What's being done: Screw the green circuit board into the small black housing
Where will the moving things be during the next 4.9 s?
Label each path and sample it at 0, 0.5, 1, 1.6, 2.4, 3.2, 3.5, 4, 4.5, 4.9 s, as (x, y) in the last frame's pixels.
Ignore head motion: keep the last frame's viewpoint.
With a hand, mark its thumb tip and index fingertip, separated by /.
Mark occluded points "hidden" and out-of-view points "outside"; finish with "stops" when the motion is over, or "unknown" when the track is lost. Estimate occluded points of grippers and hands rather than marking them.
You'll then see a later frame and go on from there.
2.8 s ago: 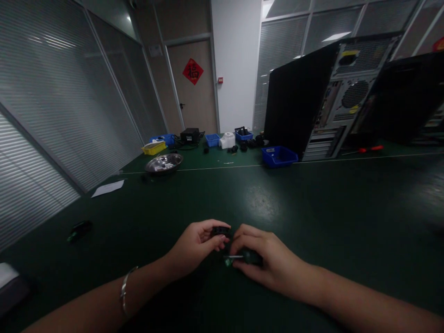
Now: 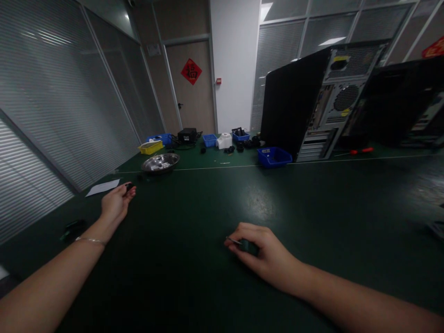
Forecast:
small black housing with green circuit board: (129, 187) (142, 190) (127, 211) (125, 214) (121, 217) (122, 216) (121, 217) (122, 219) (126, 210) (127, 207)
left hand: (126, 182)/(130, 181) (142, 187)/(144, 189) (133, 211)/(134, 210) (121, 211)/(130, 205) (126, 217)/(133, 212) (125, 219)/(133, 213) (126, 219)/(134, 213) (130, 224)/(133, 212) (130, 216)/(132, 203) (121, 210)/(130, 198)

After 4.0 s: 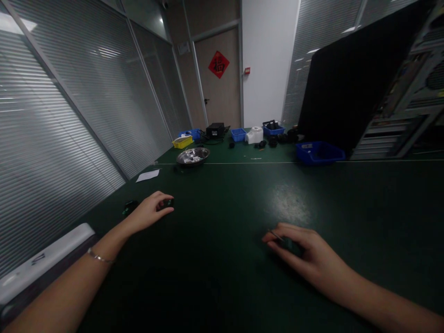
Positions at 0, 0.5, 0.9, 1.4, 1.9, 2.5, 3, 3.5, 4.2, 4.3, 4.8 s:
small black housing with green circuit board: (166, 203) (169, 196) (169, 193) (169, 193) (168, 193) (207, 209) (257, 220) (250, 219) (252, 222) stops
green-handled screwdriver: (287, 243) (289, 246) (292, 246) (291, 245) (292, 246) (293, 241) (288, 230) (287, 233) stops
left hand: (173, 208)/(174, 199) (173, 202)/(173, 190) (165, 195)/(172, 186) (165, 194)/(170, 190) (165, 194)/(170, 190) (208, 208)/(212, 199) (260, 221)/(264, 218) (259, 224)/(260, 215) (261, 230)/(262, 220) stops
right hand: (271, 245)/(263, 247) (275, 249)/(266, 248) (278, 252)/(268, 246) (278, 251)/(269, 248) (279, 252)/(269, 247) (280, 248)/(269, 236) (280, 236)/(269, 219) (282, 240)/(265, 222) stops

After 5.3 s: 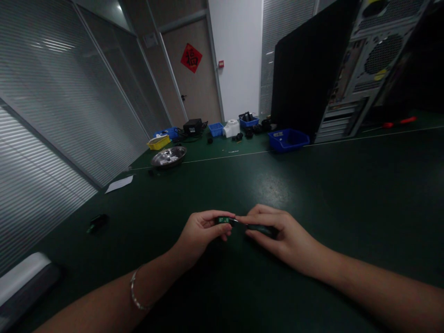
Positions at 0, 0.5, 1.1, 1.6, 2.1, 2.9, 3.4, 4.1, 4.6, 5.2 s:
small black housing with green circuit board: (223, 221) (224, 220) (225, 221) (224, 222) (225, 222) (225, 220) (225, 220) (225, 219) (227, 213) (231, 216)
left hand: (233, 227)/(236, 216) (232, 226)/(234, 216) (234, 228)/(236, 217) (234, 229)/(237, 218) (234, 230)/(237, 218) (234, 228)/(236, 217) (233, 227)/(235, 216) (232, 229)/(227, 214) (229, 222)/(230, 202) (226, 219)/(236, 207)

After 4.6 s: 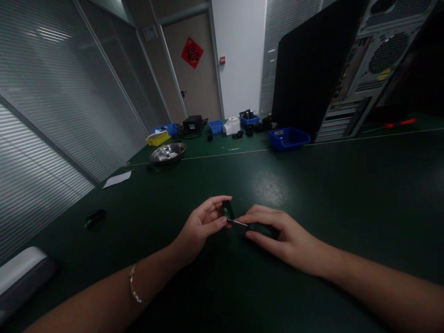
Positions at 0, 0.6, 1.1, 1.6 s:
left hand: (229, 219)/(230, 200) (227, 216)/(236, 205) (229, 215)/(235, 204) (231, 219)/(237, 211)
right hand: (248, 236)/(231, 224) (249, 233)/(232, 218) (251, 223)/(235, 210) (251, 225)/(234, 214)

